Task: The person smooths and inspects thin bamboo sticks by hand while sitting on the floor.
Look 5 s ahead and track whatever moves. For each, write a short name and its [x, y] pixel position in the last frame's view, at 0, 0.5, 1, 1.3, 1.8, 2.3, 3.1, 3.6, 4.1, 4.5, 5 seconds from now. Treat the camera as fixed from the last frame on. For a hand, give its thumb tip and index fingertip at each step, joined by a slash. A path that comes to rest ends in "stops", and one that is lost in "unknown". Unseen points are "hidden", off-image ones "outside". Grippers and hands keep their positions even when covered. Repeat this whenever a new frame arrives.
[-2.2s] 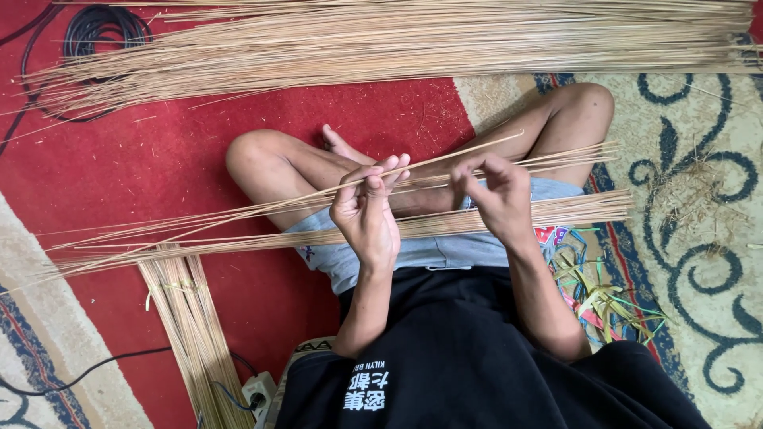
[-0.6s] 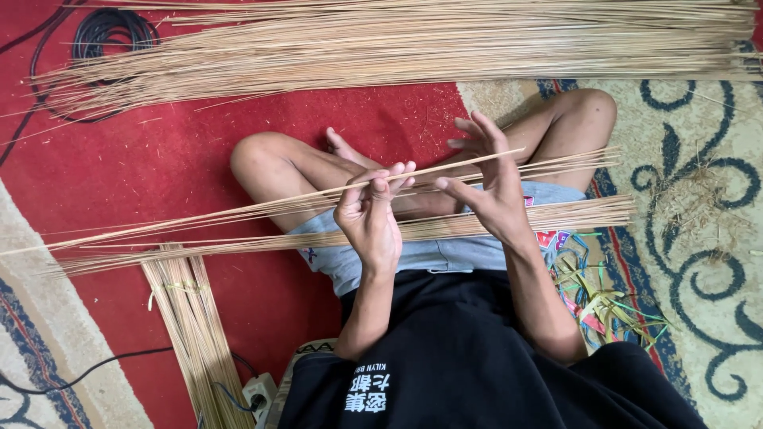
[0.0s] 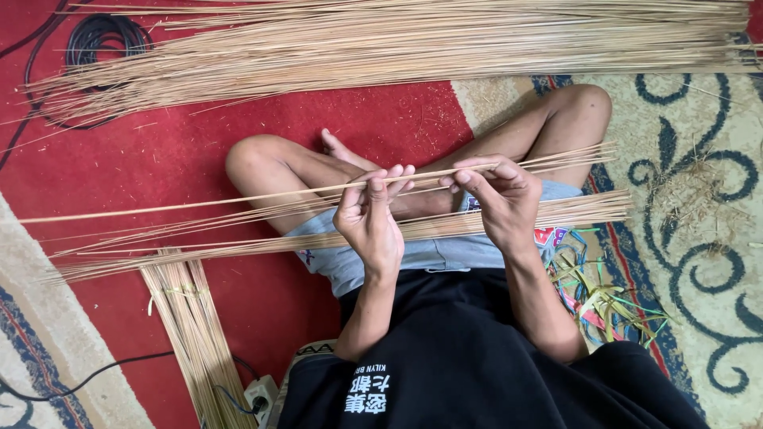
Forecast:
thin bamboo stick: [238, 199] [241, 198] [246, 211] [258, 226] [262, 207] [262, 206] [253, 196] [301, 184] [291, 182] [280, 187] [343, 184]
left hand: [374, 182]/[383, 175] [380, 182]/[388, 176] [396, 181]/[405, 177] [413, 185]/[422, 181] [388, 181]/[398, 173] [380, 181]/[388, 175] [393, 177]/[397, 163] [360, 175]/[373, 167] [334, 175]/[346, 165] [409, 164]/[427, 159] [317, 185]/[334, 187]
right hand: [454, 175]/[455, 163] [446, 182]/[449, 167] [460, 174]/[455, 170] [512, 156]/[467, 175] [469, 170]/[459, 169] [471, 180]/[466, 160] [481, 166]/[472, 164] [553, 147]/[546, 150] [526, 149]/[528, 141] [499, 153]/[517, 145] [620, 143]/[624, 136]

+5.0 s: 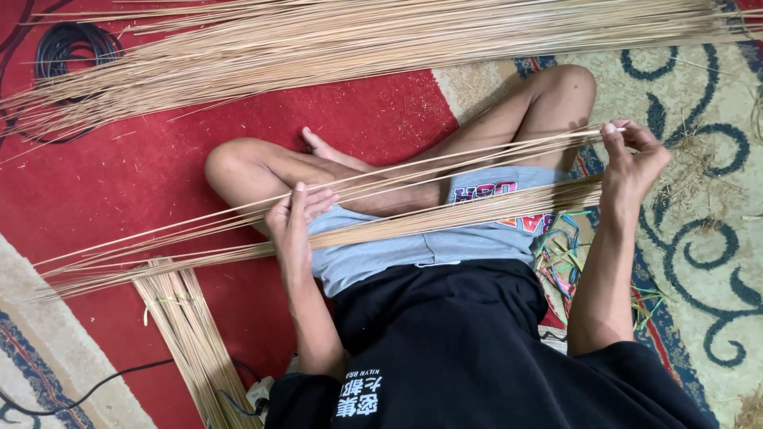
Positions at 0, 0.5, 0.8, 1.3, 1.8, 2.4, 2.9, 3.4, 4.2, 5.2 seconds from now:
thin flexible bamboo stick: hidden hidden hidden hidden hidden hidden [310, 135] [411, 158] [520, 164] [559, 253]
left hand: [301, 187]/[319, 188] [334, 190]/[335, 195] [369, 203]/[362, 168] [374, 188]/[377, 179] [361, 158]/[357, 143] [343, 150]/[345, 139] [241, 146]/[267, 134] [296, 180]/[323, 168] [395, 184]/[415, 182] [399, 187]/[421, 188]
right hand: [607, 127]/[610, 120] [593, 125]/[603, 121] [546, 123]/[559, 121] [471, 168]/[470, 163] [448, 63]/[453, 44] [445, 36]/[444, 31] [452, 101]/[451, 89] [531, 148]/[545, 130] [490, 171]/[488, 158] [470, 186]/[469, 179]

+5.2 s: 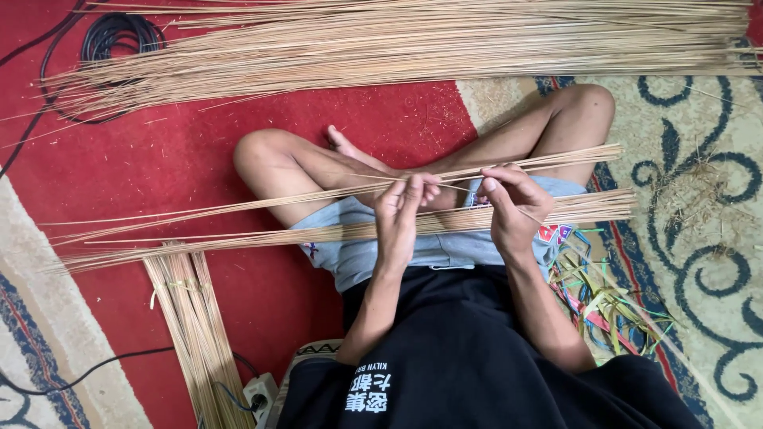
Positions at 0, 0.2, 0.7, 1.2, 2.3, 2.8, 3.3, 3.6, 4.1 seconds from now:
thin flexible bamboo stick: [570, 244] [580, 218] [582, 170] [591, 142] [590, 119] [589, 124] [599, 144] [602, 169] [602, 222]
left hand: [419, 175]/[439, 178] [391, 172]/[414, 168] [414, 177]/[432, 171] [407, 182]/[429, 173] [418, 194]/[419, 197] [415, 190]/[422, 191] [382, 191]/[397, 193] [384, 191]/[399, 189] [382, 184]/[398, 185]
right hand: [485, 179]/[485, 173] [524, 169]/[508, 172] [499, 174]/[486, 170] [469, 175]/[465, 177] [434, 190]/[430, 203] [452, 179]/[452, 194] [432, 196]/[440, 210] [439, 184]/[430, 186] [424, 195]/[421, 200]

